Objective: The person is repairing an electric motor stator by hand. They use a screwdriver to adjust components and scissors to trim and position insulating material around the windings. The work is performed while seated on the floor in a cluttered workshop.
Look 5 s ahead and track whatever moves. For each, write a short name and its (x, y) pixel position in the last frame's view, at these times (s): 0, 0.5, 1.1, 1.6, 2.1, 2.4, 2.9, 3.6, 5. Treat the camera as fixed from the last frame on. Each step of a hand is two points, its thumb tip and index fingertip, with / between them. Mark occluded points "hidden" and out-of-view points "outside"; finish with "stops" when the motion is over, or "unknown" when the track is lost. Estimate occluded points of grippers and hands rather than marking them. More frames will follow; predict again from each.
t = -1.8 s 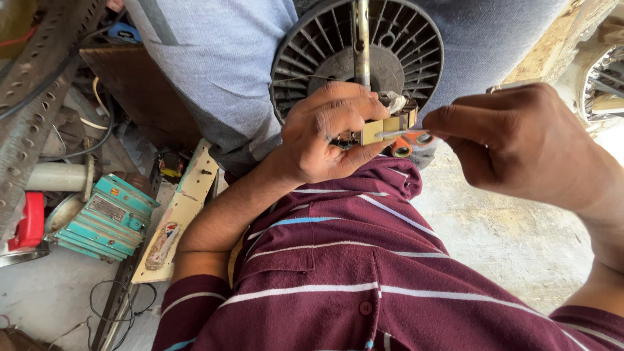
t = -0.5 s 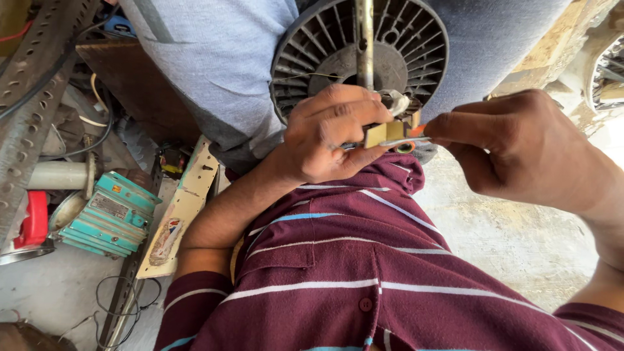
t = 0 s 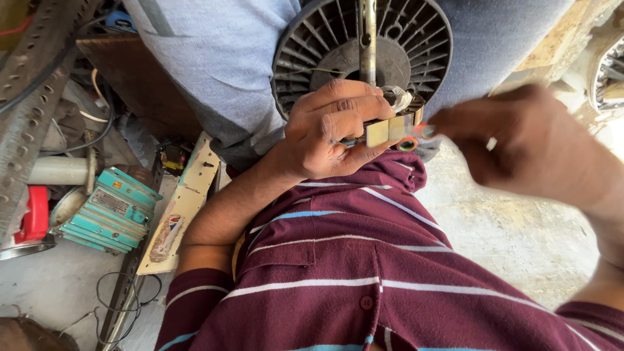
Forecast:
slotted motor stator with white taped winding: (380, 117) (376, 117) (378, 122) (411, 144) (420, 148) (427, 145) (427, 140) (428, 141) (422, 149)
orange-handled scissors: (411, 139) (411, 139) (411, 139) (437, 161) (454, 203) (452, 204) (462, 206) (461, 202) (440, 200)
blue-handled screwdriver: (427, 131) (422, 132) (466, 73) (468, 111) stops
left hand: (402, 144)/(363, 116) (399, 140)/(365, 119) (399, 143)/(365, 119) (433, 151)/(402, 122) (443, 150)/(419, 127) (446, 148)/(422, 132) (445, 141)/(425, 132) (446, 140)/(427, 132) (449, 155)/(419, 126)
right hand: (449, 134)/(428, 134) (442, 138)/(428, 131) (488, 83)/(470, 79) (433, 150)/(445, 127) (419, 192)/(429, 176) (411, 196)/(424, 168) (421, 196)/(433, 174) (421, 194)/(433, 174) (413, 190)/(449, 170)

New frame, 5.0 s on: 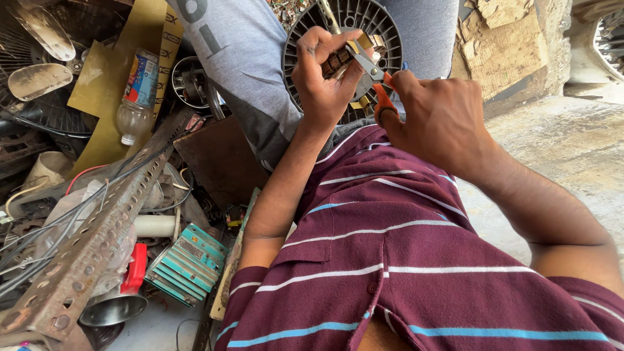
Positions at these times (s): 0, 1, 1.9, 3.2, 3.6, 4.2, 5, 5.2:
slotted motor stator with white taped winding: (349, 57) (348, 55) (351, 54) (348, 54) (353, 47) (347, 51) (341, 45) (344, 46)
orange-handled scissors: (376, 80) (380, 71) (381, 71) (381, 58) (455, 41) (439, 35) (439, 24) (439, 24)
left hand: (369, 54)/(334, 39) (369, 53)/(337, 37) (368, 49)/(340, 38) (368, 47)/(334, 25) (372, 45)/(337, 24) (361, 54)/(318, 15) (347, 55)/(302, 29) (351, 58)/(306, 30)
right hand: (383, 112)/(402, 89) (392, 105)/(422, 99) (393, 97)/(421, 92) (423, 89)/(420, 85) (440, 60)/(455, 43) (433, 55)/(442, 61) (367, 97)/(354, 91) (366, 103)/(357, 95)

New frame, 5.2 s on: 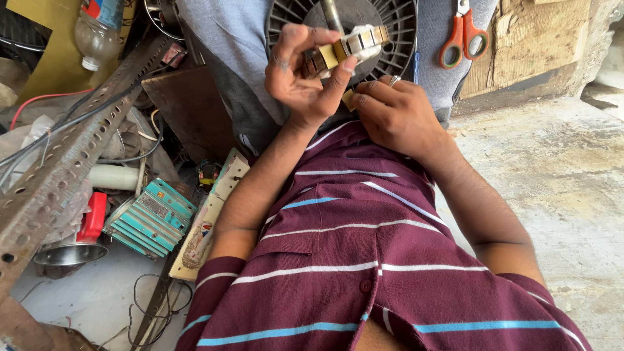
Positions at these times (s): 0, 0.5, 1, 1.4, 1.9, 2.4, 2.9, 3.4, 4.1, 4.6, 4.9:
slotted motor stator with white taped winding: (345, 49) (347, 51) (347, 51) (347, 51) (350, 52) (352, 46) (349, 42) (341, 53) (339, 60) stops
folded yellow insulation paper piece: (350, 98) (384, 108) (369, 113) (385, 97) (381, 52) (374, 37) (374, 45) (363, 55) (364, 61) (368, 67) (378, 70)
left hand: (351, 61)/(301, 24) (353, 124)/(331, 107) (366, 127)/(358, 120) (353, 114)/(312, 80) (364, 58)/(334, 15) (364, 53)/(340, 25) (357, 69)/(313, 7) (352, 74)/(301, 17) (352, 86)/(295, 26) (351, 82)/(297, 18) (348, 75)/(309, 10)
right hand: (359, 110)/(351, 102) (378, 120)/(387, 108) (368, 130)/(379, 110) (388, 99)/(396, 102) (381, 64)/(391, 65) (371, 49)/(380, 47) (363, 43)/(391, 12) (354, 47)/(362, 27) (350, 58)/(348, 38) (355, 59)/(356, 39) (361, 62)/(364, 42)

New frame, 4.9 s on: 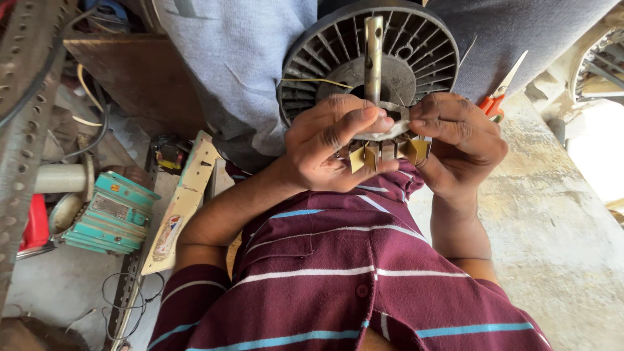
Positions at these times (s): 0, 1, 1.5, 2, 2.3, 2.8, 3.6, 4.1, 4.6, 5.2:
slotted motor stator with white taped winding: (382, 137) (388, 127) (386, 129) (382, 119) (383, 126) (376, 123) (381, 115) (383, 120) (385, 120) (387, 125)
orange-handled scissors: (497, 98) (497, 98) (497, 98) (497, 98) (481, 101) (473, 116) stops
blue-handled screwdriver: (464, 57) (464, 57) (464, 57) (464, 57) (464, 57) (464, 57) (534, 180) (485, 92) (479, 65) (443, 34)
folded yellow insulation paper piece: (417, 150) (421, 157) (419, 138) (418, 114) (423, 129) (413, 150) (417, 143) (418, 146) (422, 145) (423, 149)
left hand: (393, 167)/(377, 109) (386, 162)/(356, 90) (382, 158)/(356, 101) (375, 147)/(350, 103) (375, 157)/(338, 109) (361, 165)/(340, 141) (360, 144)/(351, 149) (360, 148)/(358, 153) (365, 145)/(359, 151) (367, 144)/(354, 150)
right hand: (405, 144)/(414, 124) (426, 134)/(429, 115) (421, 138)/(432, 113) (483, 97)/(514, 75) (469, 102)/(493, 81) (453, 95)/(457, 81) (480, 149)/(484, 149) (508, 89)/(495, 60) (475, 73)/(478, 54) (428, 56)/(422, 24)

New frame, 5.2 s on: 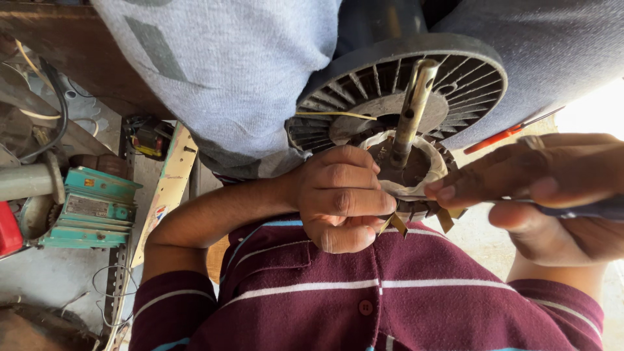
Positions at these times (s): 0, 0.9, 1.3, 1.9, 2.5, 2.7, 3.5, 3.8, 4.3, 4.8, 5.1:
slotted motor stator with white taped winding: (408, 175) (401, 185) (408, 207) (409, 229) (416, 229) (435, 222) stops
orange-handled scissors: (507, 133) (507, 133) (507, 133) (507, 133) (468, 193) (474, 210) (476, 268) stops
blue-handled screwdriver: (531, 205) (613, 170) (558, 230) (551, 293) stops
folded yellow insulation paper piece: (449, 216) (442, 224) (449, 238) (450, 253) (464, 249) (506, 251) stops
left hand: (385, 209)/(372, 229) (383, 227)/(377, 223) (412, 223)/(399, 247) (424, 267)/(401, 308) (422, 314)/outside outside outside unknown
right hand: (497, 204)/(497, 161) outside/(616, 155) (502, 156)/(523, 149) (494, 179)/(516, 187) (454, 212)/(521, 226) (459, 219)/(509, 233) outside unknown

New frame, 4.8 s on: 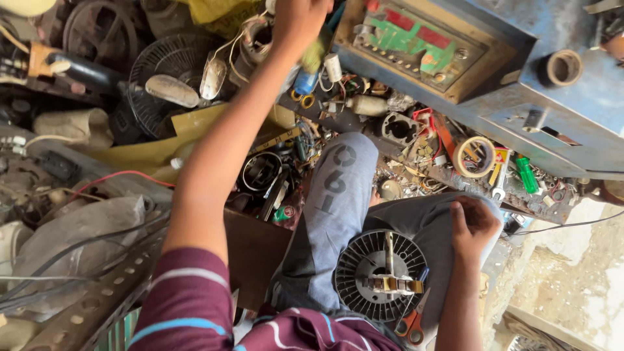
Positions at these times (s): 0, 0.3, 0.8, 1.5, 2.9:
left hand: outside/(330, 1) (322, 69)/(326, 76) (313, 114)/(322, 121) (339, 129)/(339, 112) (345, 158)/(342, 149)
right hand: (456, 206)/(457, 204) (436, 203)/(439, 195) (325, 169)/(333, 119) (358, 124)/(348, 138) (383, 148)/(371, 158)

